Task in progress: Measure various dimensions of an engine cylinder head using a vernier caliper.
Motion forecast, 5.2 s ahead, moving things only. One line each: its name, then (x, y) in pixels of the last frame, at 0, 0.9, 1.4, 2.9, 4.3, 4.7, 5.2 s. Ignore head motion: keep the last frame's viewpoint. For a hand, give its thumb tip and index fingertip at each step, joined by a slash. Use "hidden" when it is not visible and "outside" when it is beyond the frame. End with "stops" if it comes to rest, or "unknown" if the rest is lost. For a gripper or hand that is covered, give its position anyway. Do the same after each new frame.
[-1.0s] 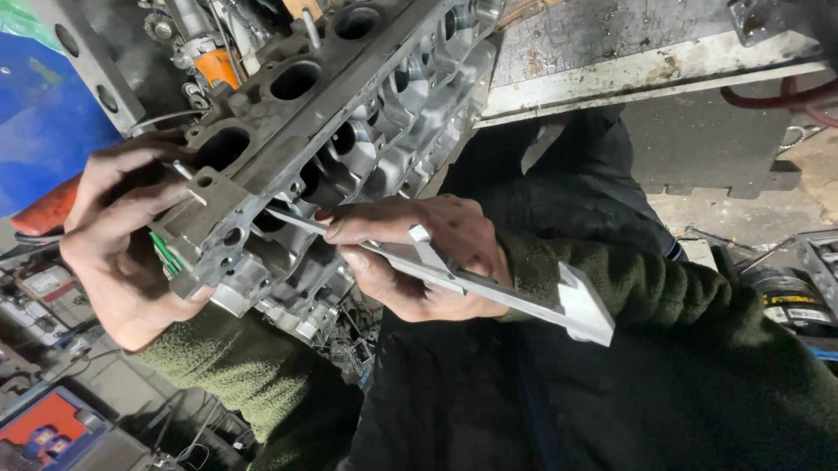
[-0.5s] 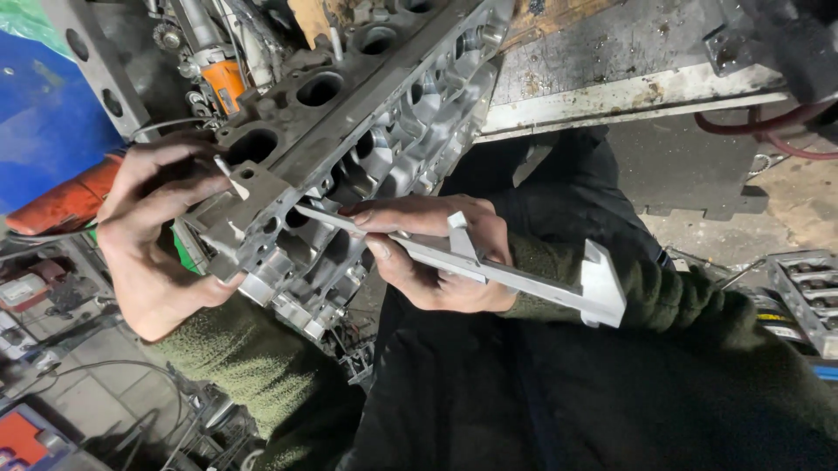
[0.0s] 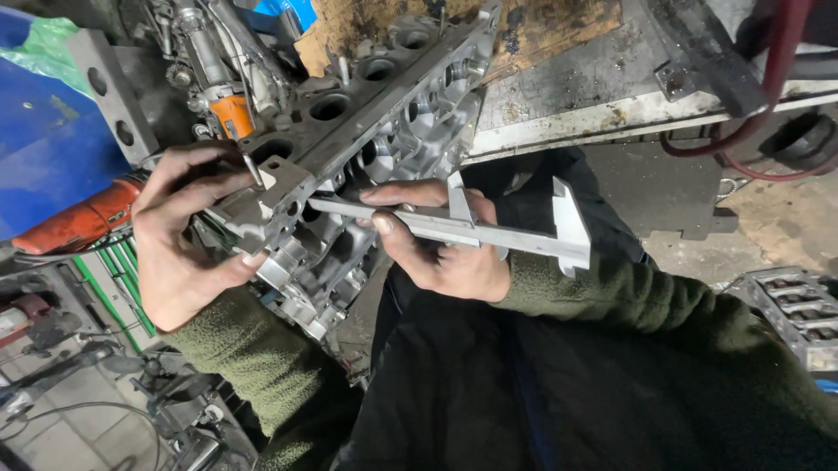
aluminium engine cylinder head: (351, 170) (375, 179) (379, 184) (380, 195) (378, 196) (379, 197) (388, 200)
steel vernier caliper: (456, 230) (459, 217) (464, 220) (735, 271) (719, 267) (700, 261) (675, 233)
left hand: (259, 264)/(244, 183) (280, 254)/(259, 182) (281, 255)/(260, 181) (306, 209)/(281, 153) (303, 200)/(276, 147) (306, 204)/(275, 148) (305, 212)/(273, 157)
right hand: (377, 222)/(377, 197) (394, 217)/(385, 192) (393, 218)/(386, 195) (773, 312)/(738, 297) (736, 312)/(720, 282) (720, 320)/(699, 297) (694, 290)/(653, 275)

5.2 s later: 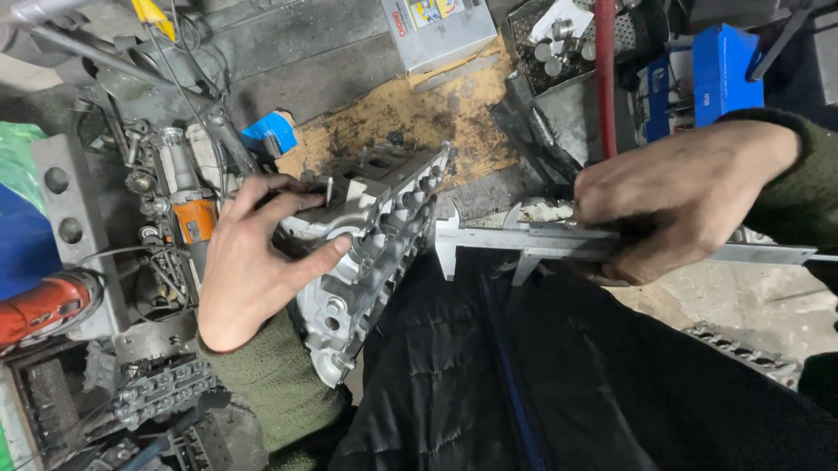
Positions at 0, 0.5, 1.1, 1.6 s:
aluminium engine cylinder head: (364, 251) (360, 227) (353, 174) (369, 162)
steel vernier caliper: (615, 245) (584, 83) (483, 144) (490, 143)
left hand: (343, 246)/(315, 203) (343, 211)/(310, 174) (350, 113)/(312, 86) unknown
right hand: (632, 281)/(607, 273) (538, 150)/(523, 148) (495, 167)/(485, 152) (487, 152)/(490, 169)

